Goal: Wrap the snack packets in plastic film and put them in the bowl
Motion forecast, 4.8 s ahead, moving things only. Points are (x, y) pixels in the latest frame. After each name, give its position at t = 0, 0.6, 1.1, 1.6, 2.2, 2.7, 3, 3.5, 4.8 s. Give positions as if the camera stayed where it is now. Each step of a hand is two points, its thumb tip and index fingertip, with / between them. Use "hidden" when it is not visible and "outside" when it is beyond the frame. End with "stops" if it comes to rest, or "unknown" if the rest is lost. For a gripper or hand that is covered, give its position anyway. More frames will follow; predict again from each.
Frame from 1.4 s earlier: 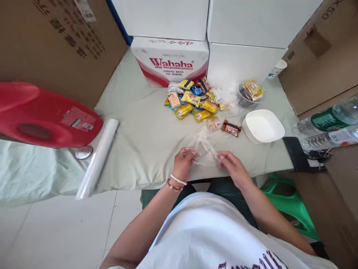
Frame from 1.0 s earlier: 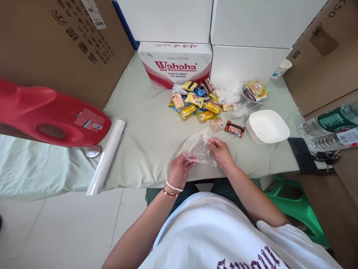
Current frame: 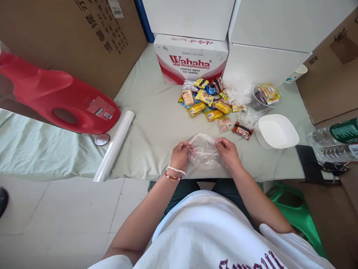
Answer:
clear plastic film sheet: (203, 151) (200, 156) (198, 150) (199, 148) (196, 153) (193, 156) stops
golden yellow snack packet: (222, 107) (222, 107) (222, 107) (222, 107) (222, 107) (221, 107) (237, 101) hidden (232, 113)
brown patterned snack packet: hidden hidden hidden hidden hidden hidden (224, 104) (220, 103) (191, 144)
pale yellow snack packet: (204, 97) (204, 97) (204, 97) (204, 97) (204, 97) (204, 97) (204, 97) (204, 97) (192, 152)
left hand: (194, 146)/(190, 145) (197, 148)/(193, 142) (177, 138)/(172, 132) (174, 164)/(178, 164) (190, 150)/(190, 139) (182, 155)/(180, 140) stops
right hand: (215, 142)/(214, 144) (210, 143)/(207, 142) (220, 140)/(219, 144) (225, 138)/(223, 144) (221, 142)/(219, 148) (223, 114)/(225, 103) (236, 108)/(239, 103) (221, 108)/(224, 102) (194, 157)/(197, 152)

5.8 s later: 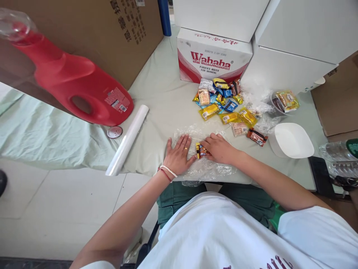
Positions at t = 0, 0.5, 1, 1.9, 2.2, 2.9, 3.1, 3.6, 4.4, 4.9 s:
clear plastic film sheet: (206, 158) (206, 158) (206, 158) (202, 154) (204, 151) (203, 144) (202, 144) (199, 149) (211, 154) (214, 155)
brown patterned snack packet: (204, 150) (226, 137) (203, 149) (202, 151) (202, 151) (202, 151) (204, 151) (205, 156) (197, 151) (203, 152)
pale yellow snack packet: (199, 152) (219, 138) (198, 152) (213, 148) (213, 148) (213, 148) hidden hidden hidden hidden
left hand: (196, 155)/(192, 138) (196, 155)/(191, 139) (194, 155)/(189, 138) (176, 155)/(179, 141) (184, 174)/(190, 164) (161, 154)/(160, 150) (194, 160)/(202, 151) (196, 158)/(203, 152) (194, 148)/(189, 150) (213, 167)/(218, 152)
right hand: (206, 156)/(201, 146) (222, 146)/(221, 132) (207, 156)/(199, 143) (221, 164)/(215, 153) (228, 173)/(223, 171) (221, 132)/(219, 129) (203, 133)/(201, 123) (202, 146)/(199, 145) (200, 160)/(192, 155) (224, 156)/(226, 149)

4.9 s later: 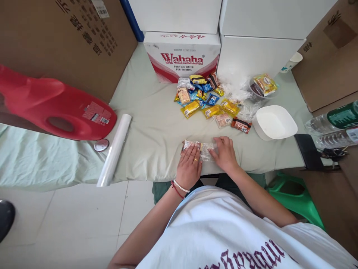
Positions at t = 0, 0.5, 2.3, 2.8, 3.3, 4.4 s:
clear plastic film sheet: (200, 150) (182, 151) (275, 79) (270, 82) hidden hidden
left hand: (200, 161)/(202, 147) (193, 162)/(196, 150) (176, 161)/(180, 156) stops
right hand: (211, 149)/(213, 142) (182, 143)/(183, 144) (293, 61)/(285, 70) (271, 68)/(272, 75) unknown

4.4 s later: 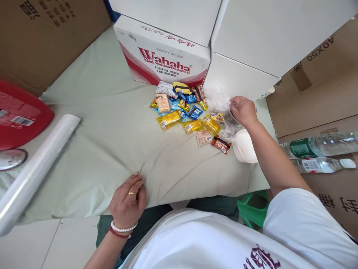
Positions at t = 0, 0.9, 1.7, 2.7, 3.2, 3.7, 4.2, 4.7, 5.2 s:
clear plastic film sheet: (230, 125) (227, 129) (199, 169) (173, 175) (169, 181) (164, 175) (166, 180) (172, 179) (225, 210)
left hand: (141, 186)/(146, 182) (176, 161)/(169, 159) (180, 165)/(170, 149) (150, 179)/(164, 172) (148, 182)/(155, 169) (134, 180)/(127, 172) (118, 197)/(116, 179) (163, 169)/(164, 153) (140, 175)/(144, 173)
right hand: (231, 106)/(226, 104) (222, 119)/(226, 109) (205, 178)/(209, 173) (189, 176)/(200, 153) (177, 178)/(183, 163) (207, 166)/(206, 162) (208, 184)/(201, 181) (186, 167)/(187, 167) (251, 229)/(256, 237)

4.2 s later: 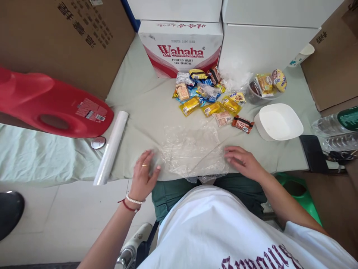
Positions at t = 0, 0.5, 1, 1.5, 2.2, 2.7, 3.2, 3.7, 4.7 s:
clear plastic film sheet: (191, 152) (196, 154) (249, 184) (309, 211) hidden hidden hidden hidden hidden
clear plastic film sheet: (208, 91) (208, 91) (208, 91) (208, 91) (213, 94) (216, 151) (206, 155) (196, 152) (208, 152)
left hand: (159, 165)/(155, 152) (188, 147)/(187, 134) (171, 149)/(174, 148) (171, 149)/(172, 149) (168, 150)/(171, 148) (212, 144)/(208, 148) (182, 139)/(185, 148) (166, 142)/(175, 140) (185, 147)/(182, 135)
right hand: (229, 158)/(222, 156) (208, 145)/(208, 146) (278, 202)/(285, 211) (311, 135)/(319, 138) (219, 94)/(223, 98) (234, 137)/(226, 141) (233, 139)/(234, 137) (211, 137)/(211, 136) (237, 147)/(235, 143)

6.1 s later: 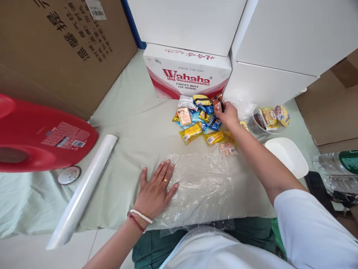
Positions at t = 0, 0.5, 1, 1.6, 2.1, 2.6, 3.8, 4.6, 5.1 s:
clear plastic film sheet: (199, 189) (199, 189) (199, 189) (199, 189) (199, 189) (199, 189) (196, 175) (191, 179) (195, 179)
red and black snack packet: (219, 106) (223, 99) (191, 181) (198, 188) (192, 190) (192, 190) (194, 196) (192, 184) (191, 184)
red and black snack packet: (218, 100) (220, 97) (189, 176) (196, 182) (191, 185) (191, 186) (194, 192) (192, 182) (192, 182)
left hand: (176, 184)/(175, 165) (176, 183)/(176, 165) (179, 186)/(173, 164) (179, 184)/(174, 164) (178, 184)/(174, 164) (169, 181)/(168, 162) (166, 225)/(173, 216) (190, 198)/(200, 186) (171, 173)/(167, 169)
right hand: (216, 110)/(220, 106) (218, 104)/(224, 98) (195, 189)/(194, 179) (203, 192)/(202, 180) (199, 194)/(193, 179) (200, 193)/(191, 172) (218, 160)/(213, 152) (199, 189)/(190, 182) (195, 197)/(183, 186)

